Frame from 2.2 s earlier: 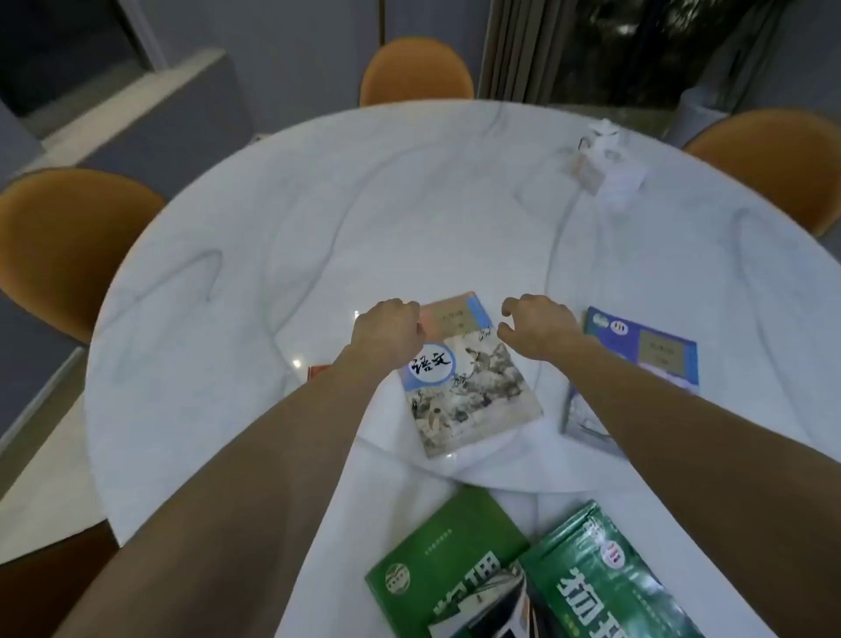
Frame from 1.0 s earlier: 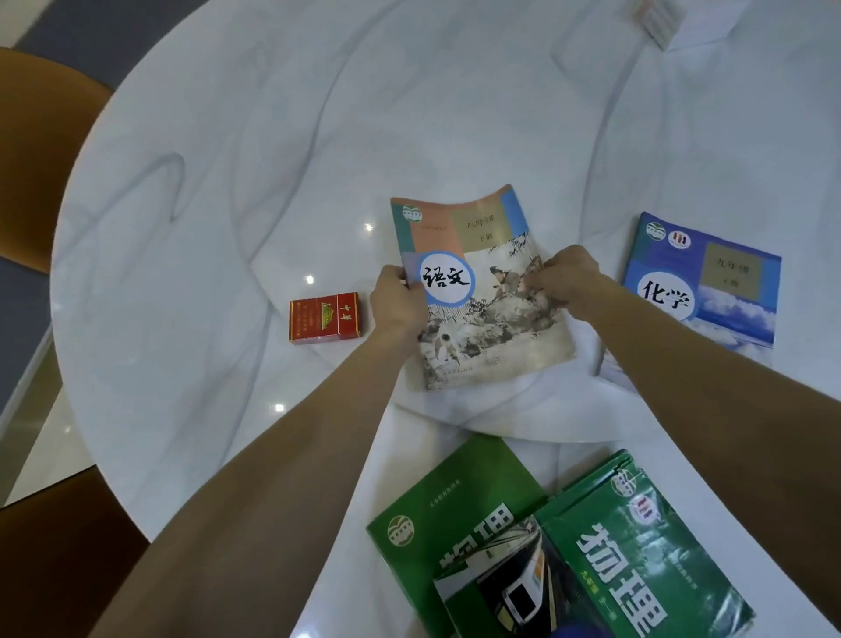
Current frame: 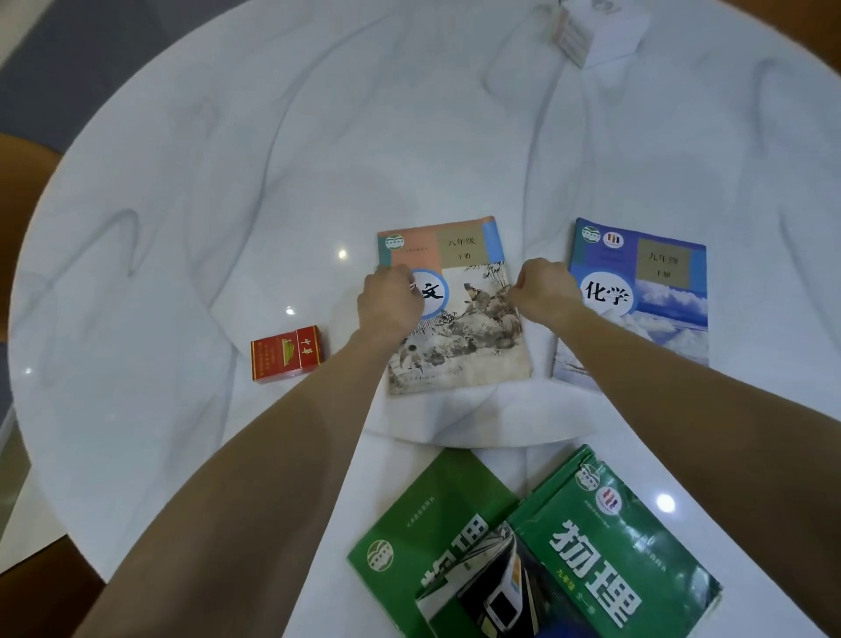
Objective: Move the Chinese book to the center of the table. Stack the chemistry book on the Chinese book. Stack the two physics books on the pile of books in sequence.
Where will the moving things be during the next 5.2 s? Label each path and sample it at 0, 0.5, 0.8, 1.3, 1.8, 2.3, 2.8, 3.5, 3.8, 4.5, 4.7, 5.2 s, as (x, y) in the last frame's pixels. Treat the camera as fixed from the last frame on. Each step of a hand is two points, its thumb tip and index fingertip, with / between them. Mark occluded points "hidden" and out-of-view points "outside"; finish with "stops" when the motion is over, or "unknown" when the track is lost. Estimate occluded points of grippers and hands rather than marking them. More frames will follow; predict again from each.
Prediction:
blue chemistry textbook: (636, 305) (636, 305) (643, 315) (644, 315) (630, 280) (503, 269) (451, 300) (450, 302) (451, 303) (454, 317) stops
worn green physics textbook: (572, 581) (572, 581) (572, 581) (572, 581) (572, 581) (572, 581) (572, 581) (572, 581) (572, 581) (572, 581) (572, 581) (564, 606)
left hand: (407, 285)/(408, 278) (541, 261)/(534, 249) (570, 301)/(561, 282) (576, 314)/(564, 305) (555, 284)/(549, 272) (437, 280)/(430, 265) (392, 314)/(385, 303) (392, 324)/(383, 323) (390, 324)/(386, 327) (499, 430)/(497, 406) (510, 480)/(508, 451) (509, 547)/(501, 514)
right hand: (521, 291)/(525, 290) (647, 279)/(655, 269) (693, 322)/(709, 310) (696, 341)/(715, 340) (693, 296)/(692, 295) (562, 272)/(562, 268) (510, 303)/(515, 295) (515, 309)/(520, 314) (528, 314)/(529, 314) (591, 431)/(590, 415) (625, 512)/(624, 495) outside/(680, 632)

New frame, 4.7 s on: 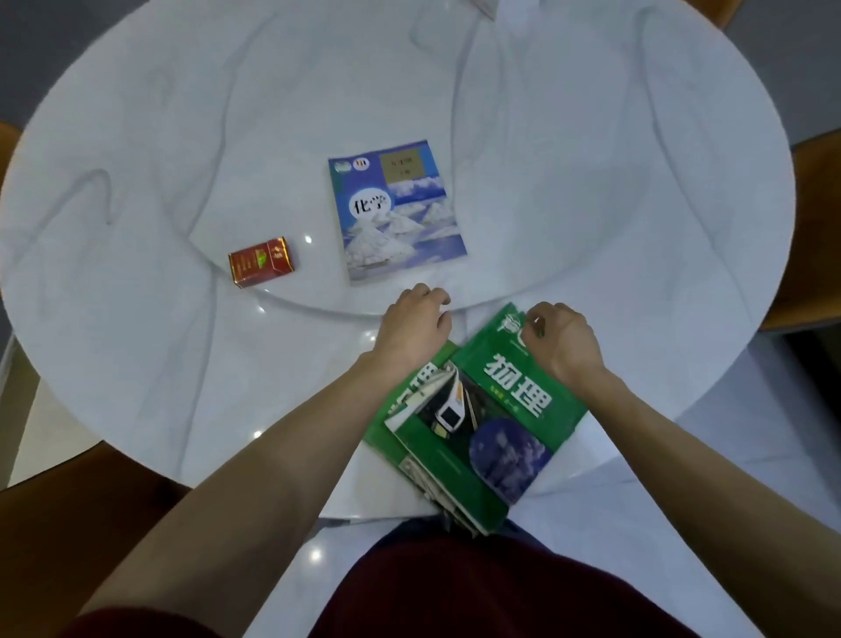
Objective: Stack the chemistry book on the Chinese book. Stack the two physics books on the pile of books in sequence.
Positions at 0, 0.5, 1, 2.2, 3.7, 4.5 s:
worn green physics textbook: (489, 418) (500, 418) (509, 425) (399, 187) (390, 193) (390, 211)
left hand: (444, 312)/(444, 300) (450, 369)/(446, 354) (458, 386)/(451, 379) (341, 196)/(342, 199) (340, 214)/(337, 225) (355, 336)/(348, 330)
right hand: (530, 325)/(532, 322) (560, 426)/(579, 411) (560, 436)/(568, 428) (442, 168)/(443, 163) (438, 181)/(442, 188) (434, 312)/(430, 297)

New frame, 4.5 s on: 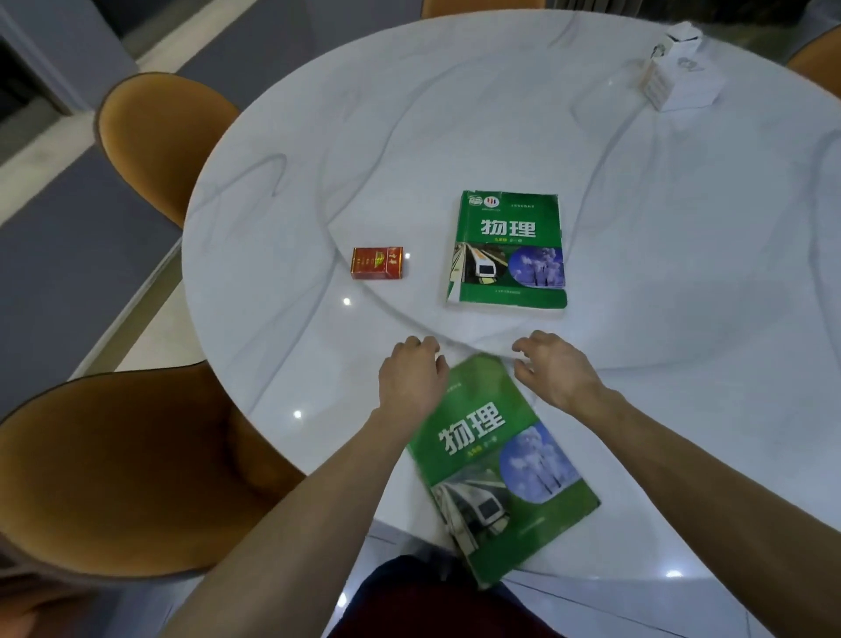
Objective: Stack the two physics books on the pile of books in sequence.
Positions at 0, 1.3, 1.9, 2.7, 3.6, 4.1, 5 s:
green physics textbook: (489, 460) (490, 477) (495, 428) (501, 257) (515, 243) stops
left hand: (438, 352)/(432, 345) (431, 475)/(416, 436) (427, 404)/(416, 372) (446, 234)/(443, 218) (469, 222)/(470, 217) (464, 228)/(456, 236) (454, 224)/(450, 227)
right hand: (516, 356)/(515, 342) (530, 444)/(537, 438) (545, 405)/(555, 397) (558, 255)/(563, 243) (563, 243)/(561, 242) (568, 247)/(562, 247) (562, 237)/(569, 234)

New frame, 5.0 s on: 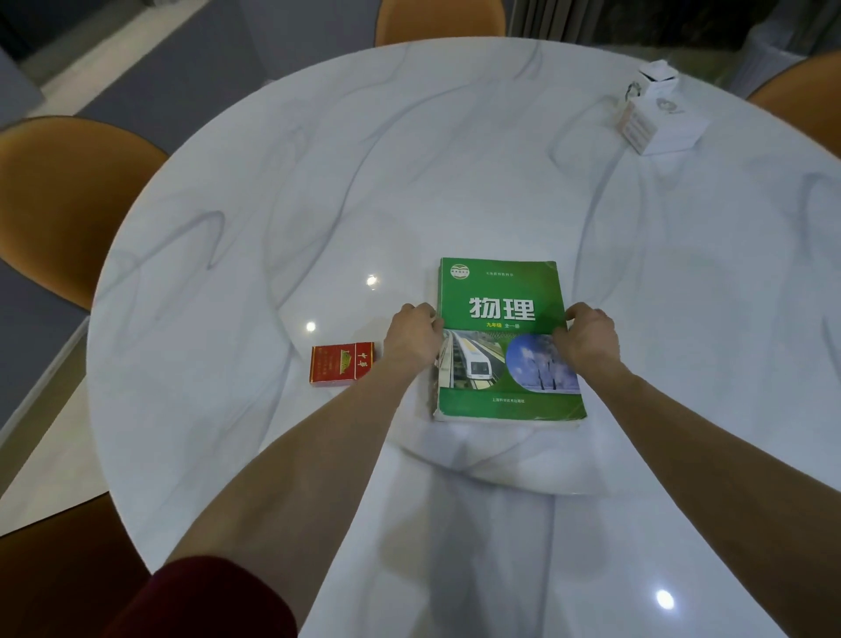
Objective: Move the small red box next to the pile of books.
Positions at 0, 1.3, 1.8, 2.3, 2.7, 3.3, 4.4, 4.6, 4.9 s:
small red box: (342, 362) (350, 365) (373, 334) (436, 318) (557, 369) outside outside stops
left hand: (435, 315)/(430, 313) (354, 382)/(347, 341) (377, 353)/(360, 313) (448, 372)/(448, 302) (571, 426)/(576, 356) outside outside stops
right hand: (566, 328)/(571, 319) (363, 377)/(376, 370) (383, 339)/(387, 319) (459, 305)/(454, 283) (582, 353)/(577, 338) outside outside stops

